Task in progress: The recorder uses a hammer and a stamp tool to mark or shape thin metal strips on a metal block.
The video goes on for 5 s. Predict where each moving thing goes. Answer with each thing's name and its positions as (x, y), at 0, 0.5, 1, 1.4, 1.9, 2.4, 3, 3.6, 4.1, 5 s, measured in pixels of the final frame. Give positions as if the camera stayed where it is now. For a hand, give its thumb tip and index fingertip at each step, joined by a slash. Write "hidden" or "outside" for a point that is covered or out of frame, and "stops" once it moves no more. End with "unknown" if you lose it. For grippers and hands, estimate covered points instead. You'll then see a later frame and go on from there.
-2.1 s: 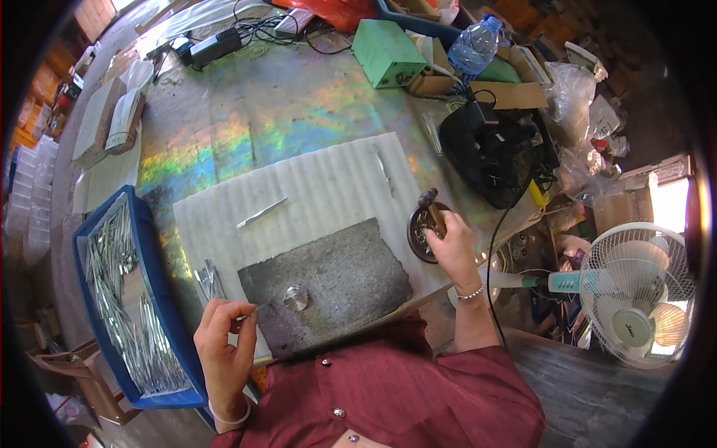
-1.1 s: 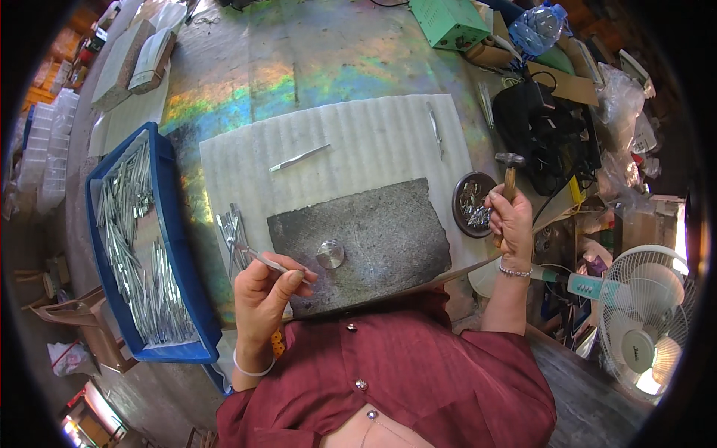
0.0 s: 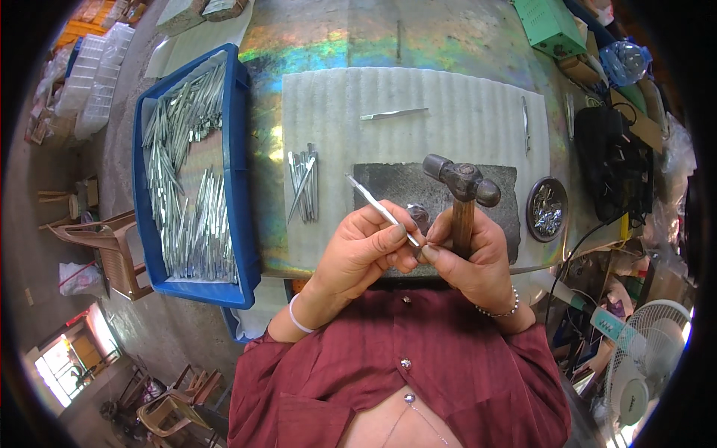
ball-peen hammer with wooden handle: (463, 205) (454, 200) (416, 209) (468, 210) (467, 210) (464, 212) (464, 212) (470, 209) (462, 284) (467, 266)
thin silver metal strip: (382, 211) (367, 217) (350, 203) (373, 215) (372, 219) (370, 215) (377, 224) (395, 238) (407, 239) (429, 242)
left hand: (393, 226)/(406, 221) (389, 232)/(397, 229) (385, 221)/(387, 213) (404, 223)/(408, 220) (401, 225)/(404, 222) (402, 225)/(403, 221) (405, 226)/(406, 222) (406, 231)/(413, 221) (412, 247)/(423, 230) (410, 237)/(421, 225)
right hand: (430, 253)/(434, 235) (428, 249)/(427, 227) (420, 237)/(426, 198) (446, 237)/(452, 214) (447, 236)/(451, 216) (448, 235)/(451, 214) (446, 235)/(452, 216) (449, 234)/(451, 219) (432, 283)/(441, 260) (442, 275)/(446, 248)

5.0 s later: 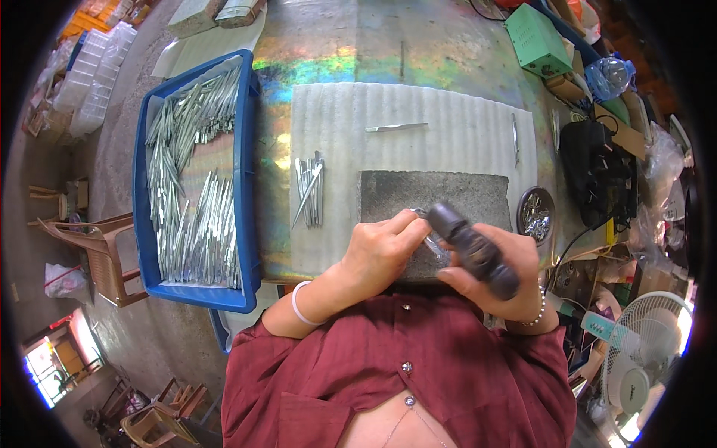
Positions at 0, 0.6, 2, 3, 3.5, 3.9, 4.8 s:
ball-peen hammer with wooden handle: (475, 253) (479, 254) (480, 283) (449, 193) stops
thin silver metal strip: (431, 244) (431, 249) (431, 245) (390, 176) (407, 183) (433, 201) (415, 239)
slim pointed silver metal tool: (515, 140) (515, 140) (515, 140) (515, 140) (526, 141) (483, 223) (456, 208)
left hand: (413, 240)/(424, 228) (412, 240)/(422, 234) (408, 228)/(417, 225) (406, 190)/(417, 196) (421, 199)/(427, 188) (431, 232)/(438, 212) (437, 241)/(438, 228)
right hand: (450, 268)/(453, 242) (494, 292)/(498, 251) (508, 308)/(504, 270) (519, 150)/(523, 135) (525, 133)/(527, 122) (483, 222)/(480, 210) (442, 232)/(450, 218)

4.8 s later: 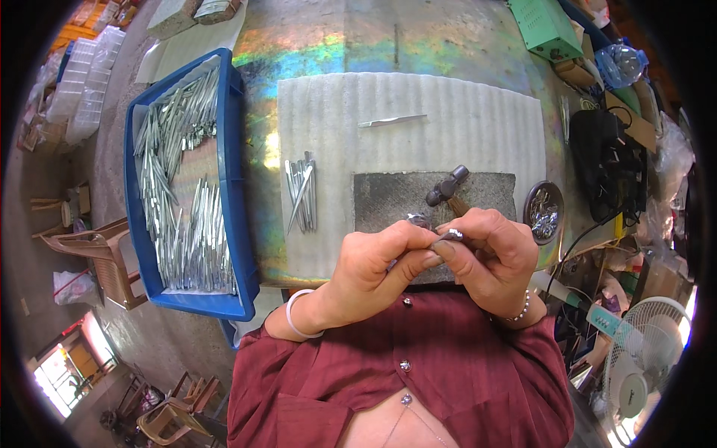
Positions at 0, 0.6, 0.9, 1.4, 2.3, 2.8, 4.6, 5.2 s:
thin silver metal strip: (410, 253) (435, 261) (421, 288) (434, 265) (452, 292) (446, 286) (453, 278) (455, 280)
slim pointed silver metal tool: (451, 236) (453, 245) (432, 257) (423, 272) (456, 298) (445, 288) (452, 271) (455, 276)
left hand: (434, 255)/(435, 242) (437, 269)/(433, 258) (433, 265)/(423, 260) (449, 251)/(436, 247) (463, 266)/(452, 278) (456, 261)/(446, 274) (470, 256)/(451, 268) (469, 255)/(453, 269)
right hand: (439, 248)/(448, 234) (442, 253)/(450, 244) (438, 234)/(447, 238) (448, 198)/(452, 217) (476, 232)/(476, 249) (472, 232)/(471, 246) (490, 224)/(483, 231) (489, 225)/(482, 235)

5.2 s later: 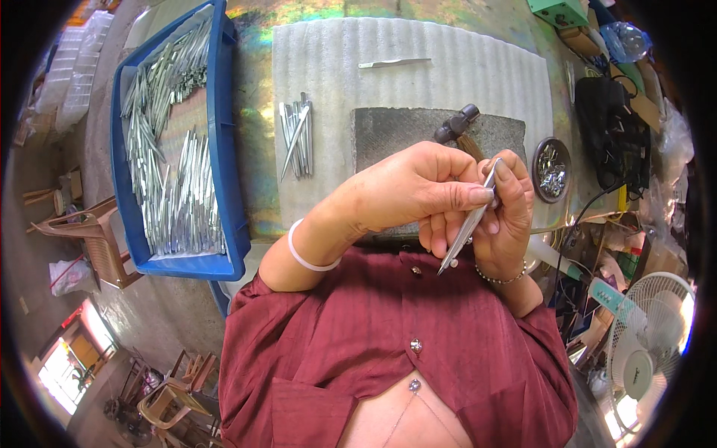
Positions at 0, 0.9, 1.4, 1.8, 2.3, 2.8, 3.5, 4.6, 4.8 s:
ball-peen hammer with wooden handle: (463, 134) (463, 134) (463, 134) (473, 145) (514, 142) (579, 156) (564, 151) (579, 157) (576, 152)
thin silver metal strip: (470, 222) (284, 127) hidden hidden hidden hidden hidden hidden hidden
thin silver metal strip: (394, 62) (394, 62) (394, 62) (397, 59) (378, 56) (389, 172) (264, 148) hidden hidden
slim pointed silver metal tool: (473, 215) (531, 87) (517, 85) stops
left hand: (487, 191)/(468, 209) (284, 135)/(277, 135) (287, 140)/(278, 137) (373, 62)/(366, 50) (356, 82)/(350, 79) (376, 184)/(383, 173) (271, 152)/(271, 143) (530, 409)/(599, 327) (539, 386)/(599, 324)
right hand: (504, 163)/(497, 173) (529, 55)/(533, 59) (534, 95)/(536, 88) (486, 182)/(490, 147) (510, 166)/(509, 147) (559, 163)/(562, 158) (557, 164)/(560, 165) (560, 162)/(562, 153) (556, 162)/(558, 153)

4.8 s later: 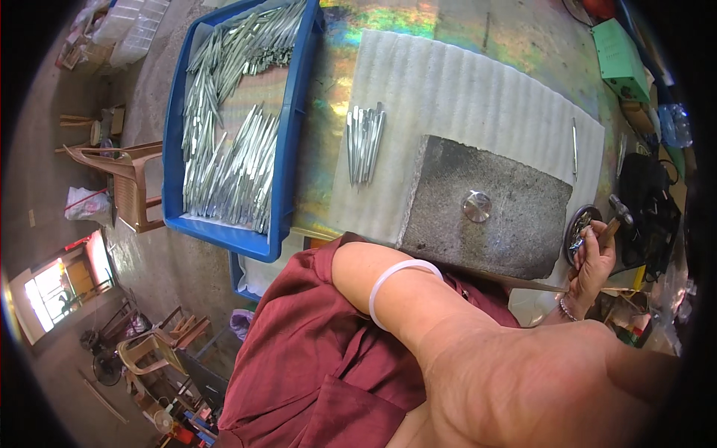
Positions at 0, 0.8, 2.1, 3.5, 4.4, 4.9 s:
ball-peen hammer with wooden handle: (612, 226) (592, 222) (532, 220) (518, 216) stops
thin silver metal strip: hidden (439, 211) (450, 195) (435, 189) (438, 191) (444, 196)
left hand: (538, 419)/(592, 383) (450, 225)/(475, 190) (452, 200)/(473, 197) (460, 204)/(469, 201) (465, 207)/(467, 202) (468, 209)/(472, 203)
right hand: (591, 230)/(594, 222) (571, 233)/(572, 230) (490, 234)/(499, 225) (500, 232)/(512, 215) stops

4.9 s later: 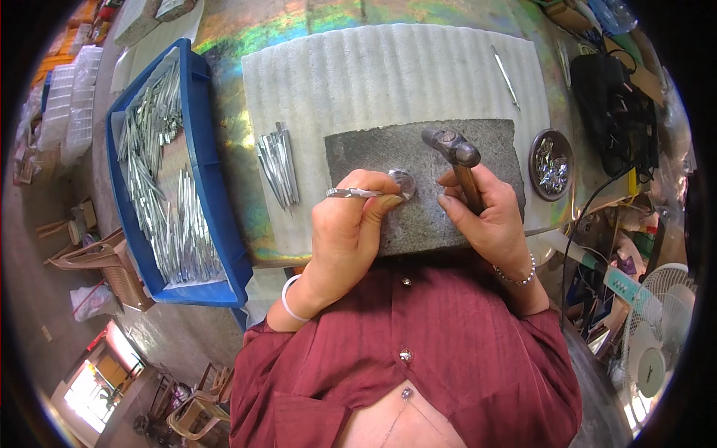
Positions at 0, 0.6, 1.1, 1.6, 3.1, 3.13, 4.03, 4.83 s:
ball-peen hammer with wooden handle: (462, 170) (463, 171) (463, 168) (482, 264) hidden hidden (456, 163) (460, 174)
thin silver metal strip: (360, 193) (360, 193) (366, 201) hidden (423, 210) (423, 208) (300, 169) (331, 167)
slim pointed silver metal tool: (505, 76) (505, 76) (505, 76) (505, 76) (505, 76) (505, 76) (505, 76) (500, 56)
left hand: (390, 196)/(390, 189) (386, 194)/(389, 190) (389, 197)/(394, 190) (402, 221)/(408, 196) (403, 208)/(406, 201) (403, 207)/(407, 200) (324, 179)/(354, 190) (352, 189)/(358, 166)
right hand: (445, 200)/(447, 183) (445, 198)/(448, 181) (446, 197)/(449, 180) (432, 265)/(436, 240) (505, 305)/(507, 261) (506, 306)/(508, 260) (488, 190)/(481, 149) (510, 65)/(508, 51)

